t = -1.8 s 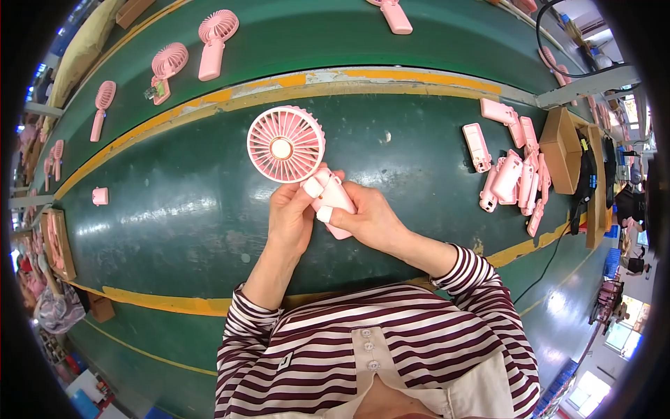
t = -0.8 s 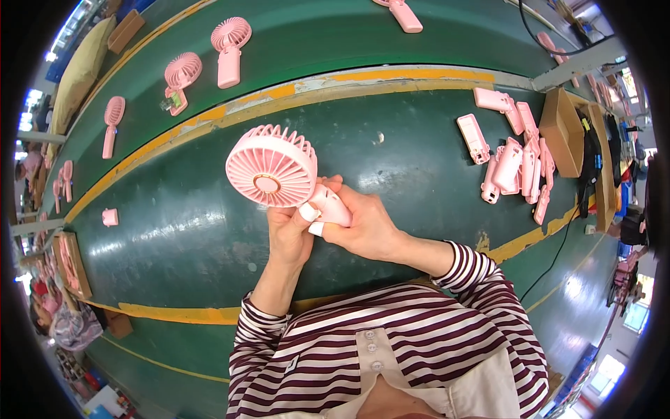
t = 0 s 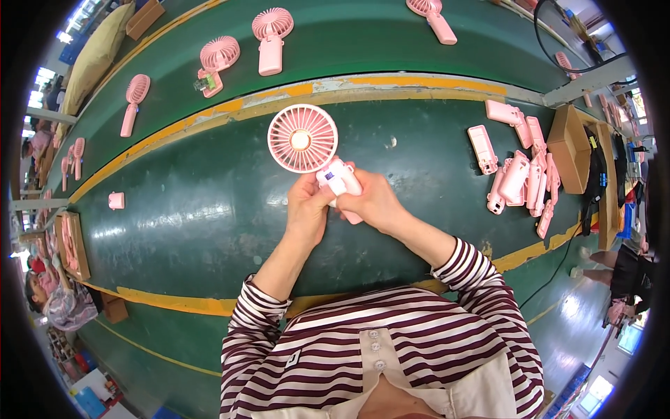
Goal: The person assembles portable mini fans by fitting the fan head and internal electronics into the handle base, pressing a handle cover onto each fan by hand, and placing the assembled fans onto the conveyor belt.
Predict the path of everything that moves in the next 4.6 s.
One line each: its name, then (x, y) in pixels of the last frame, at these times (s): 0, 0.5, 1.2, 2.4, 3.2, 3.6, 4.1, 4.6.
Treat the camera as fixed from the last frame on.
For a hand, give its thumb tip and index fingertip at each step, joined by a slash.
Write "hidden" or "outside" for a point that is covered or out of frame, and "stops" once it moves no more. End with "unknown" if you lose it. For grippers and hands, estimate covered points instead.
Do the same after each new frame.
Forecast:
pink mini fan: (316, 160) (316, 150) (521, 44) stops
pink mini fan with green battery: (216, 63) (216, 63) (216, 63) (338, 151) (329, 177) (331, 173) (315, 167) (331, 179)
left hand: (336, 180)/(337, 159) (320, 168)/(328, 155) (212, 75)/(200, 82) (298, 166)/(312, 155) (329, 217)/(336, 191) (330, 194)/(333, 185) (306, 175)/(319, 175) (320, 180)/(334, 183)
right hand: (335, 199)/(336, 187) (332, 187)/(335, 183) (300, 29)/(309, 21) (385, 114)/(350, 108) (355, 148)/(339, 133) (351, 152)/(336, 131) (335, 204)/(333, 189) (330, 204)/(333, 194)

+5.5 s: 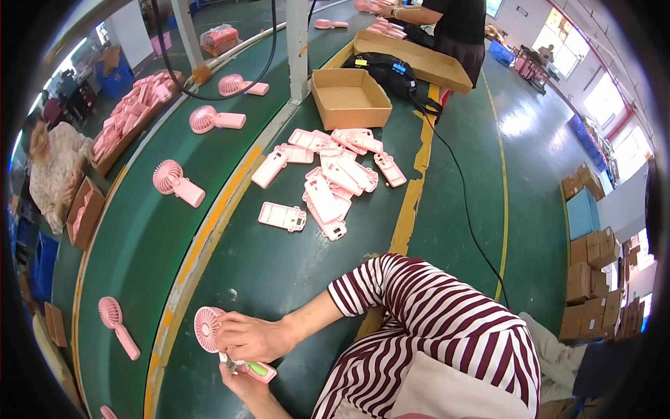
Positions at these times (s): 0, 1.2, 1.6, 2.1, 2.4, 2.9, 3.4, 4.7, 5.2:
pink mini fan with green battery: (228, 344) (225, 326) (224, 338) (225, 337) (227, 336) (229, 335) (233, 334) (225, 338) (210, 348)
left hand: (221, 355)/(226, 339) (221, 339)/(228, 325) (219, 345)/(228, 327) (223, 346)/(232, 327) (226, 345)/(233, 329) (229, 348)/(233, 333) (246, 341)/(247, 332) (241, 341)/(238, 331) (226, 347)/(220, 338)
right hand: (243, 362)/(241, 355) (247, 337)/(237, 332) (234, 330)/(230, 330) (236, 330)/(230, 331) (240, 333)/(232, 334) (252, 338)/(237, 338) (254, 334)/(245, 333) (247, 334)/(239, 334) (250, 342)/(222, 321)

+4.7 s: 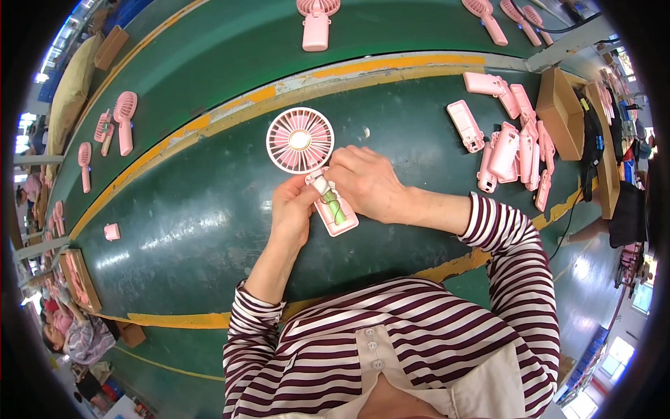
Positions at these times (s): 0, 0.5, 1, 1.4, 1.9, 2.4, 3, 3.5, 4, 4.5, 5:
pink mini fan with green battery: (312, 166) (286, 163) (312, 154) (328, 169) (334, 167) (324, 179) (308, 180) (301, 177) (300, 179) (304, 177) (302, 173)
pink handle cover: (465, 126) (465, 126) (465, 126) (446, 127) (412, 130) (339, 183) (375, 181) (334, 207) (331, 206) (338, 205) (338, 203)
left hand: (323, 183)/(327, 171) (306, 175)/(306, 161) (313, 179)/(309, 164) (307, 185)/(314, 174) (305, 184)/(310, 167) (308, 200)/(312, 180) (324, 193)/(330, 183) (304, 177)/(327, 176) (308, 179)/(332, 177) (328, 177)/(335, 178) (325, 179)/(332, 172)
right hand: (341, 183)/(336, 176) (339, 193)/(338, 150) (324, 176)/(327, 140) (447, 122)/(457, 104) (404, 112)/(404, 89) (354, 190)/(344, 170) (385, 202)/(387, 163) (349, 227)/(349, 193) (346, 226)/(347, 196) (345, 233)/(356, 191) (328, 208)/(329, 201)

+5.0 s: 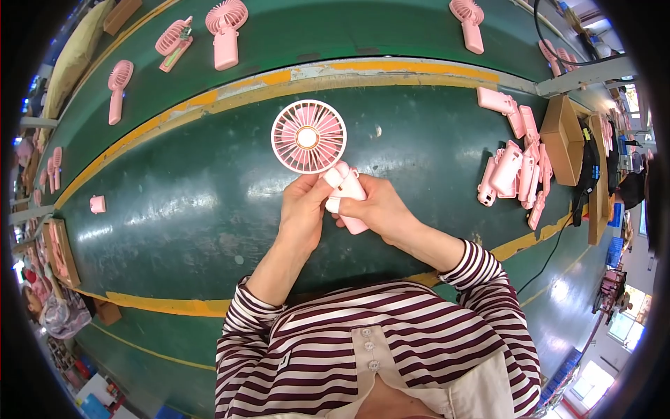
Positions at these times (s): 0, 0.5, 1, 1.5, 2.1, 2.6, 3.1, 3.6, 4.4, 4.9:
pink mini fan with green battery: (321, 162) (327, 155) (328, 136) outside outside stops
pink handle cover: (349, 198) (354, 192) (354, 175) (405, 10) (466, 17) stops
pink mini fan with green battery: (175, 43) (175, 43) (175, 43) (175, 43) (223, 3) (237, 73) (220, 164) (247, 154) (336, 208) (278, 198)
left hand: (334, 172)/(341, 166) (335, 165)/(340, 158) (339, 161)/(339, 138) (325, 148)/(322, 124) (227, 29)/(219, 29) (196, 106)/(222, 92) (285, 180)/(293, 164) (292, 182)/(321, 172) (315, 207)/(323, 181) (286, 156)/(295, 152)
right hand: (334, 202)/(334, 195) (332, 197)/(335, 189) (336, 182)/(334, 165) (396, 27)/(411, 11) (354, 88)/(363, 64) (351, 86)/(355, 75) (232, 110)/(255, 56) (285, 77)/(271, 73) (340, 134)/(330, 115) (306, 167)/(310, 145)

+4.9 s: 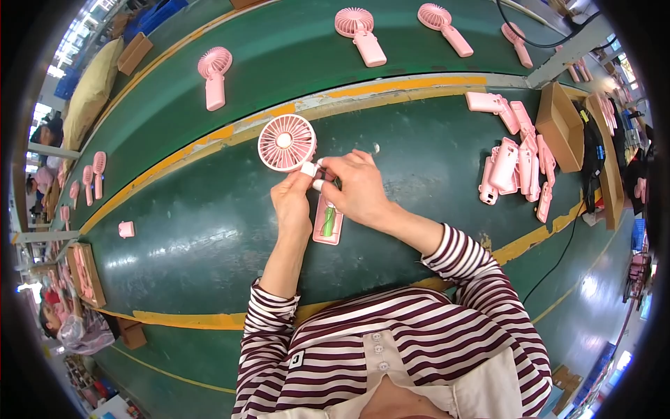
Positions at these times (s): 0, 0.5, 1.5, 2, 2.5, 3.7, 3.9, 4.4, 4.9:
pink mini fan with green battery: (304, 174) (304, 172) (343, 171) (345, 186) (342, 183) (334, 176) (341, 180) (353, 182) (344, 175)
left hand: (308, 169)/(316, 167) (303, 171)/(313, 174) (335, 209)/(324, 188) (334, 205)/(334, 192) (352, 213)/(347, 193) (326, 184)/(343, 190) (333, 188)/(348, 196) (346, 189)/(356, 200) (339, 183)/(355, 187)
right hand: (326, 177)/(327, 159) (324, 177)/(323, 169) (371, 150)/(346, 155) (371, 169)/(356, 165) (351, 173)/(342, 155) (342, 192)/(339, 178) (344, 193)/(345, 183) (351, 200)/(346, 191) (359, 206)/(355, 198)

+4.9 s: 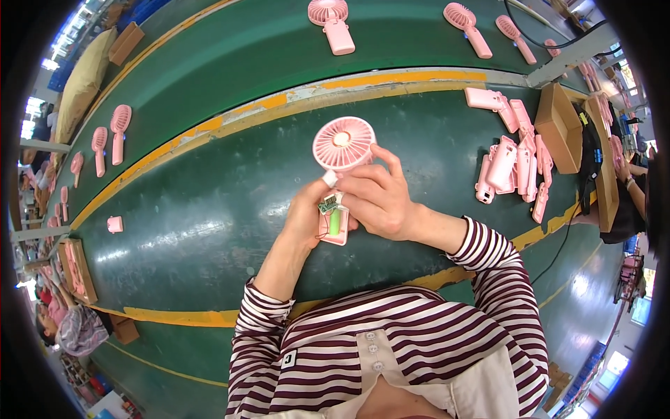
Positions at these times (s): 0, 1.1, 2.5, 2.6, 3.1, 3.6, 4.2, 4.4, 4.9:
left hand: (331, 178)/(348, 183) (331, 184)/(346, 174) (318, 174)/(338, 169) (318, 174)/(338, 169) (323, 177)/(339, 170) (328, 183)/(342, 179) (338, 191)/(345, 187) (338, 192)/(345, 187) (334, 196)/(341, 191)
right hand: (353, 204)/(349, 195) (355, 194)/(350, 183) (360, 178)/(351, 174) (361, 178)/(352, 175) (360, 184)/(352, 179) (354, 196)/(352, 186) (354, 201)/(351, 191) stops

